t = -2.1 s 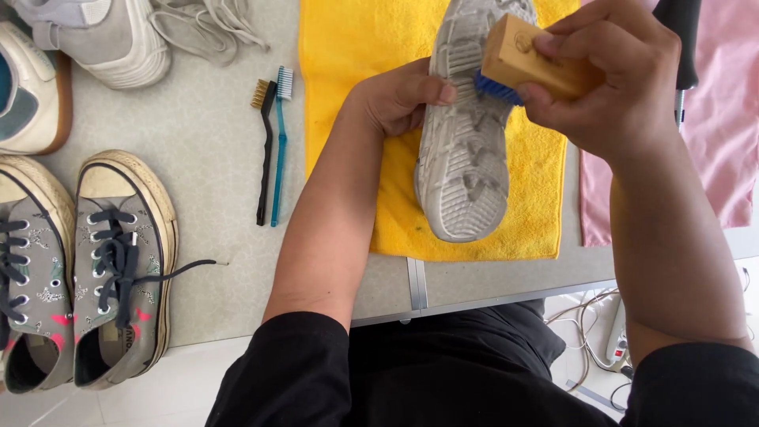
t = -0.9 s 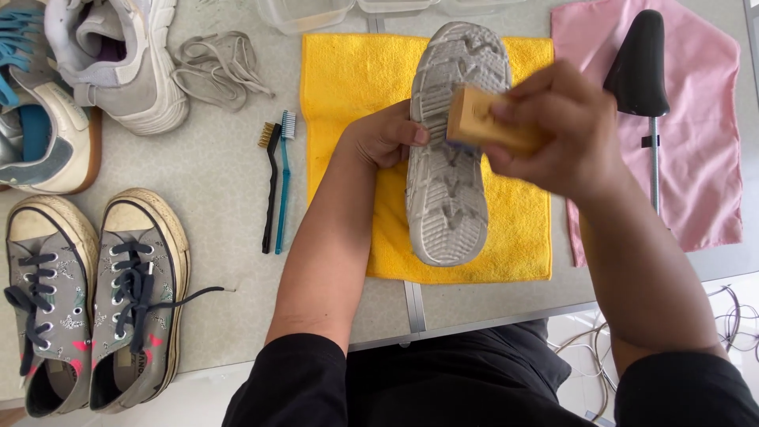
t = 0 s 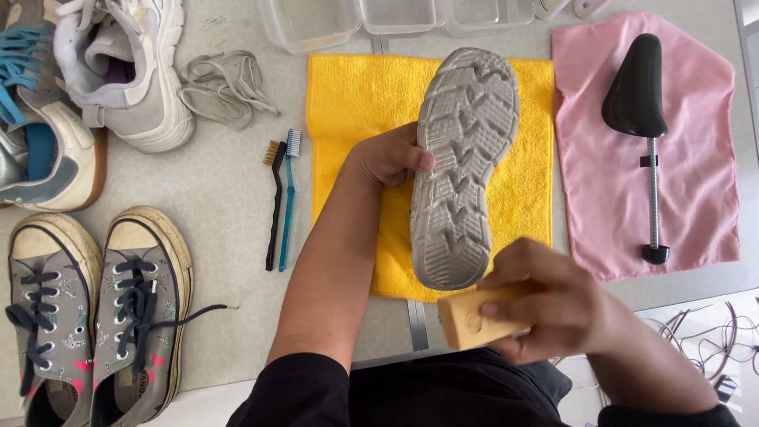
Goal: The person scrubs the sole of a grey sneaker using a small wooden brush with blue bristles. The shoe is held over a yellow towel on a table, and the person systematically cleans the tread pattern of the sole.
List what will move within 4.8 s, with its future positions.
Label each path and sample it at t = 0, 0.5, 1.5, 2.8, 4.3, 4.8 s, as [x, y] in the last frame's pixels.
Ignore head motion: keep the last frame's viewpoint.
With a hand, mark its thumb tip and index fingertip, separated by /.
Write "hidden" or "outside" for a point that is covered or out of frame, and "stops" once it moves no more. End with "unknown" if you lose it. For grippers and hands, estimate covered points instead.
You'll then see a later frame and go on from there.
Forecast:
wooden brush with blue bristles: [487, 313] [513, 154] [473, 91] outside outside outside
right hand: [494, 331]/[487, 300] [503, 173]/[517, 147] [464, 108]/[474, 72] outside outside outside

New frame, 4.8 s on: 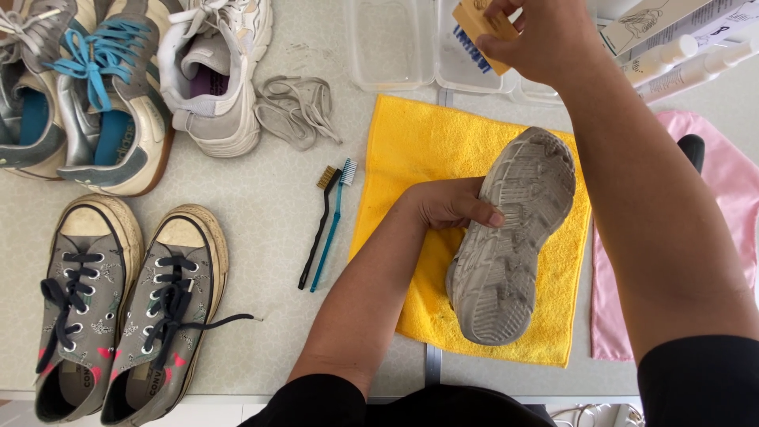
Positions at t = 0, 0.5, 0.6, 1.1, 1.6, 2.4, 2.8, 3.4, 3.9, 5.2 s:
wooden brush with blue bristles: [484, 36] [492, 27] [494, 16] [492, 30] [504, 20] [489, 23] [482, 33] [580, 46] [526, 321] [569, 192]
right hand: [481, 39]/[499, 17] [493, 22]/[520, 12] [496, 19]/[523, 9] [496, 21]/[508, 11] [510, 14]/[529, 16] [496, 42]/[514, 33] [489, 44]/[511, 39] [613, 30]/[586, 29] [523, 345]/[523, 319] [546, 196]/[569, 183]

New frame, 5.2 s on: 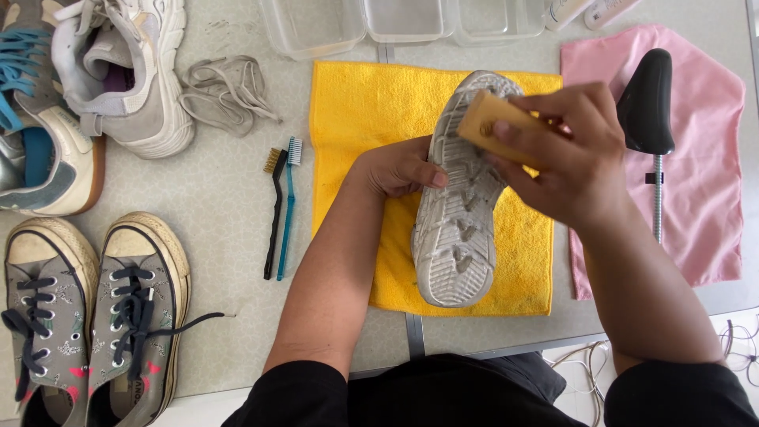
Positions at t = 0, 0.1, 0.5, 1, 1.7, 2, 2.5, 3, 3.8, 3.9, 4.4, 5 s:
wooden brush with blue bristles: [506, 133] [503, 159] [478, 251] [467, 321] [498, 177] [485, 261] [491, 301] [475, 126] [480, 68] [499, 55] [505, 225] [540, 64]
left hand: [444, 181]/[481, 168] [442, 182]/[481, 170] [445, 184]/[480, 156] [442, 181]/[479, 163] [441, 180]/[482, 166] [450, 180]/[483, 152] [443, 179]/[479, 157] [443, 177]/[476, 163] [443, 179]/[474, 161] [443, 178]/[475, 160] [447, 178]/[475, 142] [438, 180]/[473, 157]
right hand: [485, 141]/[502, 123] [483, 167]/[501, 158] [464, 263]/[472, 269] [467, 336]/[463, 326] [483, 186]/[496, 179] [475, 269]/[477, 272] [488, 311]/[500, 307] [467, 144]/[473, 113] [466, 83]/[474, 49] [486, 67]/[497, 33] [487, 235]/[503, 222] [528, 72]/[550, 50]

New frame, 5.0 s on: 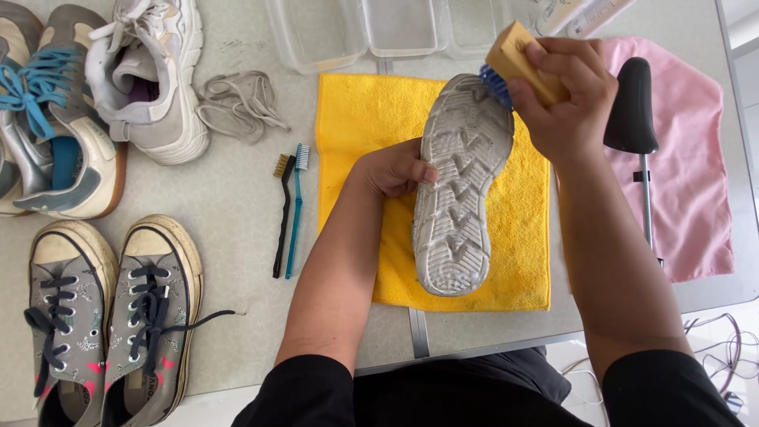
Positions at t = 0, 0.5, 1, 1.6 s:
wooden brush with blue bristles: [523, 69] [520, 148] [490, 280] [486, 227]
left hand: [435, 177]/[467, 157] [439, 177]/[466, 142] [435, 174]/[462, 139] [432, 169]/[462, 150]
right hand: [513, 76]/[530, 55] [504, 159]/[518, 142] [484, 292]/[483, 288] [467, 247]/[476, 224]

